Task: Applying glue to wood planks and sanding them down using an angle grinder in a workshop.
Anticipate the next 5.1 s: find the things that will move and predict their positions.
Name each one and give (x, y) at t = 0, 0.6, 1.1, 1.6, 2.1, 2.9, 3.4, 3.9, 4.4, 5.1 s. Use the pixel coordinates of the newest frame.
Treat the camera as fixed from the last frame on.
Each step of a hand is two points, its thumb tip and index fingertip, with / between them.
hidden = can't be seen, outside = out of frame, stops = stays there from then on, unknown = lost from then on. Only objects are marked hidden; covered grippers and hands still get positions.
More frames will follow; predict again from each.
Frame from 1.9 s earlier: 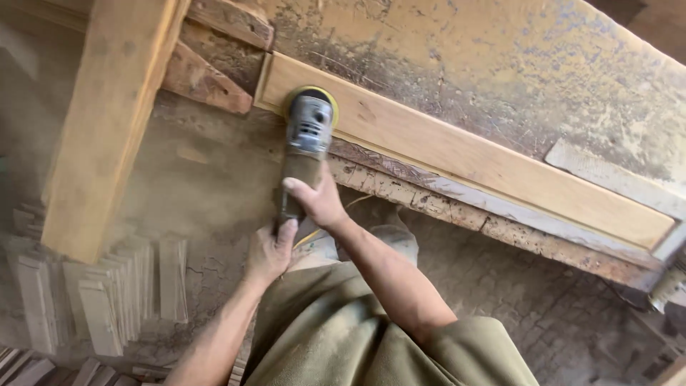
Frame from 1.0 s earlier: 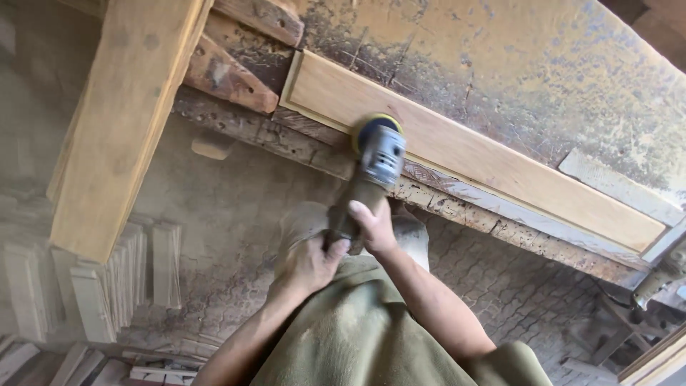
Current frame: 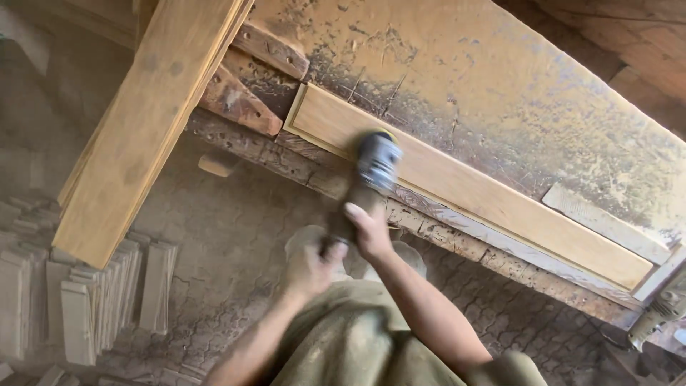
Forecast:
angle grinder with yellow-rimmed sanding disc: (367, 191) (399, 213) (326, 159) (544, 261) (479, 214) (428, 213) (625, 293) (593, 283) (459, 245) (601, 300)
left hand: (345, 246)/(337, 260) (364, 259)/(349, 268) (314, 219)/(310, 244) (517, 301)/(478, 296) (452, 260)/(421, 265) (399, 265)/(386, 280) (596, 330)/(571, 329) (572, 322)/(527, 312) (448, 294)/(438, 314) (592, 340)/(542, 321)
right hand: (338, 205)/(340, 197) (373, 222)/(377, 210) (304, 179)/(317, 167) (527, 263)/(517, 257) (459, 223)/(460, 214) (435, 239)/(431, 217) (606, 294)/(593, 280) (577, 287)/(569, 277) (461, 268)/(455, 249) (586, 301)/(577, 288)

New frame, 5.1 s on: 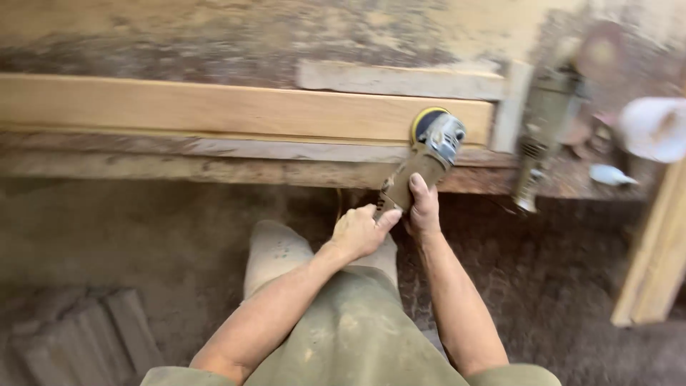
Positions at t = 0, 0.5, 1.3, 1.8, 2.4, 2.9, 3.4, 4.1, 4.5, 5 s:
angle grinder with yellow-rimmed sanding disc: (421, 166) (212, 169) (327, 163) (36, 166) (82, 156) (38, 148) (405, 156) (408, 264) (534, 286) (583, 147)
left hand: (398, 212)/(375, 217) (209, 224)/(211, 243) (296, 209)/(294, 217) (50, 218)/(82, 242) (71, 220)/(94, 241) (61, 217)/(85, 241) (377, 216)/(359, 217) (400, 316)/(385, 290) (298, 307)/(281, 309) (363, 273)/(347, 276)
right hand: (411, 175)/(409, 167) (196, 189)/(212, 171) (327, 169)/(330, 159) (10, 187)/(35, 161) (63, 178)/(86, 169) (3, 173)/(29, 157) (393, 165)/(391, 165) (393, 287)/(405, 253) (513, 293)/(525, 279) (554, 162)/(590, 156)

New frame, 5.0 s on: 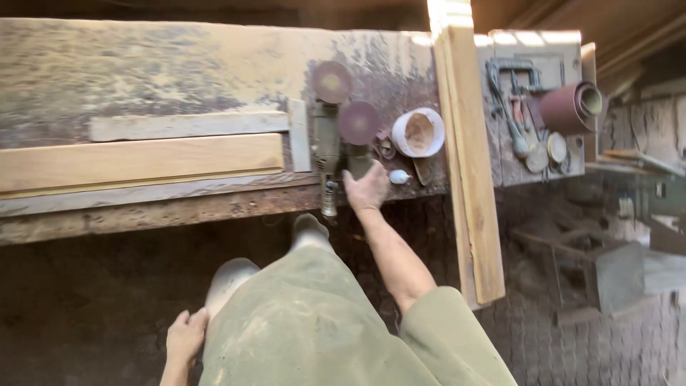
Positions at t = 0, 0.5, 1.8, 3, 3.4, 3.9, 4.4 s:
small white glue bottle: (399, 177) (398, 177) hidden hidden hidden (256, 334) (218, 241)
left hand: (203, 314)/(192, 322) (239, 279)/(230, 288) (249, 327)/(247, 335) outside outside (254, 359)/(267, 316) (220, 239)/(218, 235)
right hand: (348, 172)/(373, 162) (400, 183)/(415, 180) (251, 328)/(232, 313) outside outside (413, 221)/(421, 224) (418, 139)/(421, 135)

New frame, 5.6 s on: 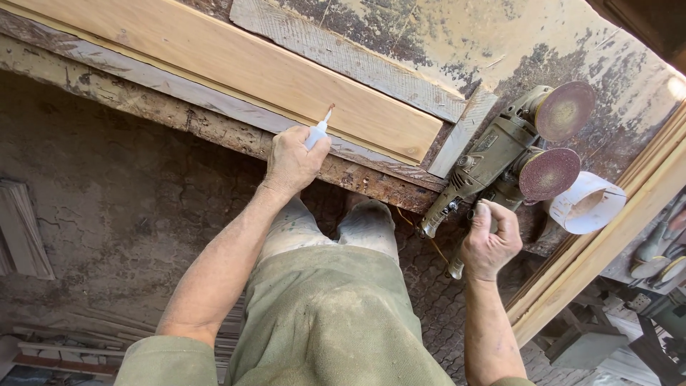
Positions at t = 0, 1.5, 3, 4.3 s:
small white glue bottle: (316, 134) (262, 164) (301, 131) (116, 68)
left hand: (329, 139)/(312, 153) (278, 168)/(274, 176) (312, 133)/(306, 145) (120, 60)/(136, 86)
right hand: (483, 205)/(483, 204) (269, 150)/(284, 101) (363, 174)/(408, 135) (363, 168)/(409, 133)

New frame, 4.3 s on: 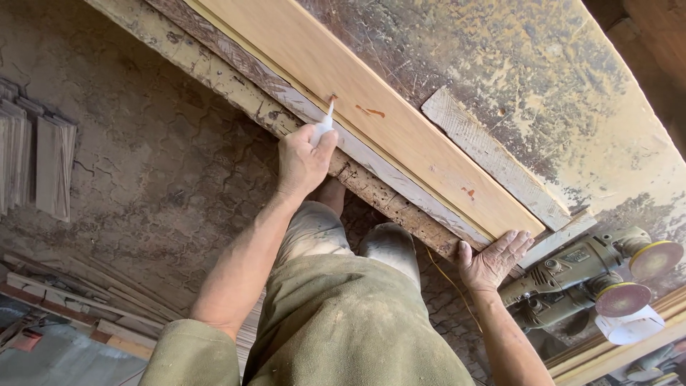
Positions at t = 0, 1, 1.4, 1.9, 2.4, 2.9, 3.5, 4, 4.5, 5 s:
small white glue bottle: (323, 130) (428, 212) (433, 238) (378, 219) (406, 221) (452, 240) (317, 161) (189, 59) (261, 85) (338, 118)
small dark piece of sandpaper: (600, 338) (600, 338) (600, 338) (600, 338) (600, 338) (589, 329) (469, 189) (408, 155) (348, 101) (473, 155)
left hand: (334, 128)/(328, 145) (430, 223)/(425, 216) (440, 246)/(431, 245) (388, 227)/(382, 233) (415, 225)/(411, 231) (458, 246)/(451, 249) (328, 172)/(321, 180) (203, 71)/(194, 79) (273, 97)/(267, 92) (346, 126)/(326, 131)
right hand: (459, 242)/(513, 229) (616, 317)/(620, 313) (623, 311)/(616, 308) (472, 223)/(471, 217) (536, 309)/(544, 305) (579, 329)/(585, 323) (450, 187)/(465, 174) (397, 144)/(402, 130) (349, 104)/(344, 91) (459, 158)/(475, 142)

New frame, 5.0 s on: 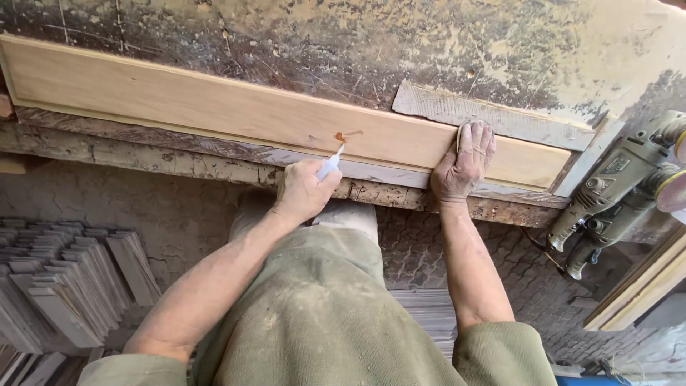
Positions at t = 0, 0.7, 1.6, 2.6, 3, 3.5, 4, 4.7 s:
small white glue bottle: (329, 167) (301, 170) (48, 136) outside outside (145, 145) (380, 210) (517, 279)
small dark piece of sandpaper: (467, 135) (468, 144) (118, 72) (153, 91) (181, 109) (241, 157) (610, 228) outside
left hand: (338, 172)/(325, 181) (309, 175)/(303, 181) (66, 140)/(64, 147) outside outside (149, 156)/(139, 167) (383, 217)/(379, 215) (512, 286)/(528, 268)
right hand: (454, 143)/(464, 123) (454, 142)/(462, 124) (151, 109)/(121, 75) (172, 98)/(162, 72) (201, 139)/(186, 114) (257, 162)/(247, 148) (580, 219)/(594, 206) (510, 285)/(524, 257)

